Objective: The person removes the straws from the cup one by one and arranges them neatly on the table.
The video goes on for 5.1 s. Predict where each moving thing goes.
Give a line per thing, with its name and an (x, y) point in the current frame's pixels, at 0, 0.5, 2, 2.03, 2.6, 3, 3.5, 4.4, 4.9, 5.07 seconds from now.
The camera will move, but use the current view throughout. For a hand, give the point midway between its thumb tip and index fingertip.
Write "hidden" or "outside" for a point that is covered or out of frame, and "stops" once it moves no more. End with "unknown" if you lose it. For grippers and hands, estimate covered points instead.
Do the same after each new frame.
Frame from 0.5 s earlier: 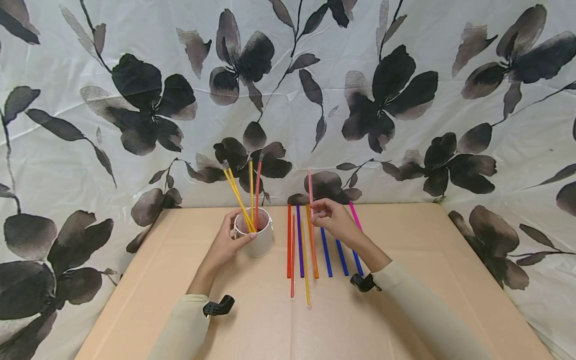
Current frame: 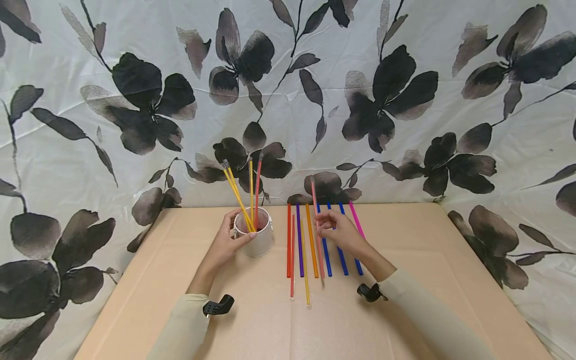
red wrapped straw: (318, 228) (318, 243) (320, 256) (320, 257) (319, 262) stops
right hand: (315, 225) (315, 237) (315, 251) (315, 251) (317, 253) (318, 252) (315, 244) (299, 219) (287, 214) (284, 212)

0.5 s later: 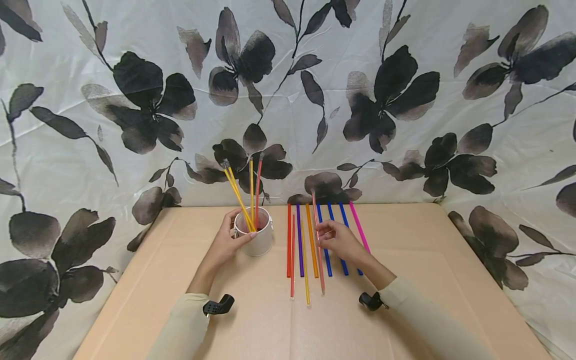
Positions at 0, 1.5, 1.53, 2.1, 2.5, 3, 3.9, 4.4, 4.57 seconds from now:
red wrapped straw: (319, 243) (321, 256) (321, 257) (320, 262) stops
right hand: (316, 237) (316, 251) (316, 251) (318, 253) (319, 252) (316, 244) (300, 219) (288, 214) (285, 212)

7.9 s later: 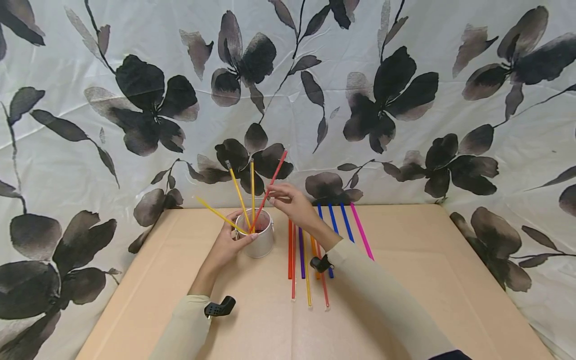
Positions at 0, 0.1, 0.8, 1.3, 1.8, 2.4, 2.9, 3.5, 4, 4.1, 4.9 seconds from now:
red wrapped straw: (269, 190) (271, 189) (285, 183) (297, 177) (301, 182) (307, 199) (316, 214) (324, 229) (333, 245) (334, 247) (335, 256)
right hand: (267, 195) (268, 194) (283, 181) (294, 175) (298, 178) (305, 192) (313, 206) (322, 219) (330, 235) (331, 239) (331, 248)

